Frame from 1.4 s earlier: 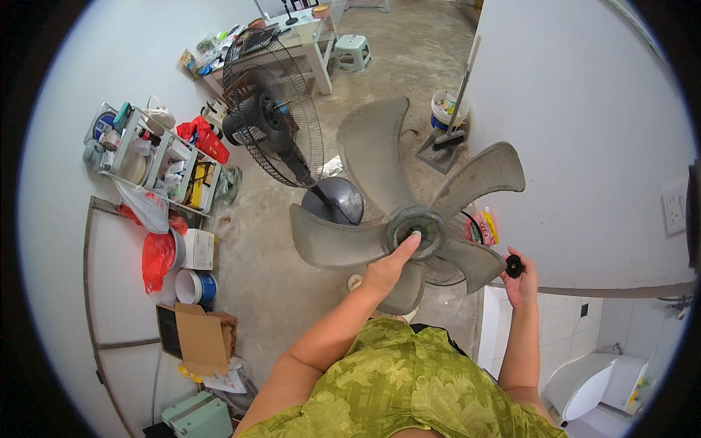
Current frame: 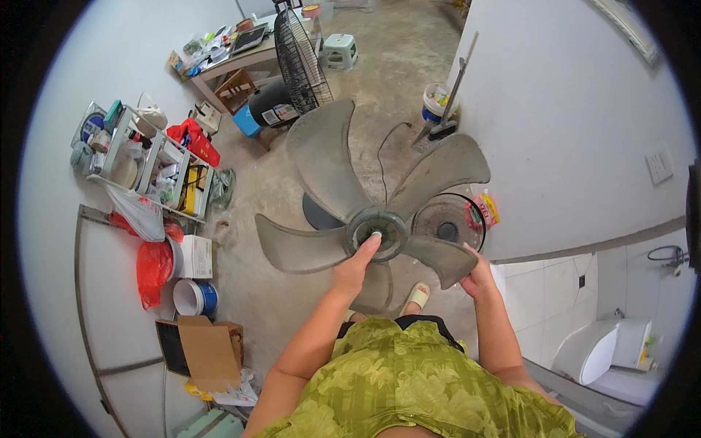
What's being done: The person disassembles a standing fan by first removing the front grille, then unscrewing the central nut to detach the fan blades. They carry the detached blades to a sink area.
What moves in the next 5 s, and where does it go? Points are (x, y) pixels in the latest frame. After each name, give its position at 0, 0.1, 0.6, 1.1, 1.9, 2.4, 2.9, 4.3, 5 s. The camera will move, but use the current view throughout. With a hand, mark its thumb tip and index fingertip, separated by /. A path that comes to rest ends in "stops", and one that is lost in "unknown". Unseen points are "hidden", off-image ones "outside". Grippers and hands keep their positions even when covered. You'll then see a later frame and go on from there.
gray five-blade fan propeller: (378, 233) (364, 237) (404, 250) (505, 294) (571, 337) (592, 326) (619, 301) (646, 152) (648, 178)
round black fan nut: hidden hidden (479, 292) (531, 344) (556, 394) (575, 384) (594, 371) hidden (630, 166)
left hand: (375, 237)/(376, 225) (361, 240)/(364, 230) (406, 257)/(408, 244) (507, 298)/(503, 289) (575, 340)/(563, 337) (594, 327)/(584, 328) (623, 301)/(615, 302) (648, 152)/(644, 154) (651, 178)/(646, 176)
right hand: (466, 243)/(455, 245) (453, 246)/(440, 252) (490, 286)/(475, 280) (542, 338)/(531, 332) (562, 397)/(563, 388) (580, 389)/(579, 382) (598, 374)/(596, 368) (629, 168)/(629, 161) (644, 202)/(643, 200)

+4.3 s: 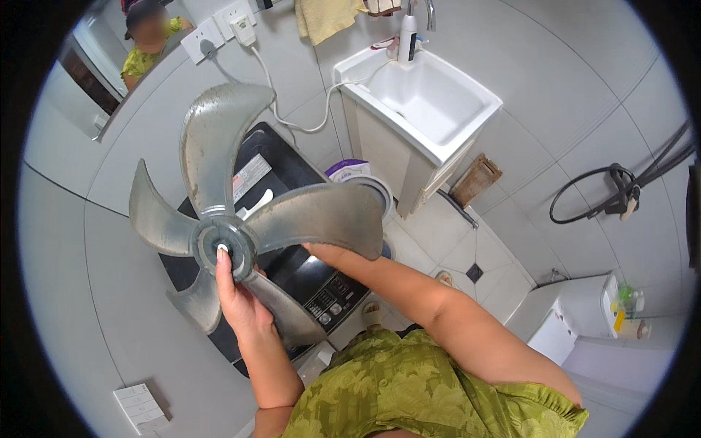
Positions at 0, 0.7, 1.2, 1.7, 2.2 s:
gray five-blade fan propeller: (223, 246) (416, 146) (413, 115) stops
left hand: (217, 251)/(231, 247) (419, 144)/(412, 146) (417, 112)/(411, 121) (414, 112)/(413, 121) (419, 107)/(416, 119)
right hand: (296, 232)/(296, 212) (472, 161)/(469, 157) (473, 93)/(467, 96) (429, 46)/(428, 43) (423, 58)/(420, 56)

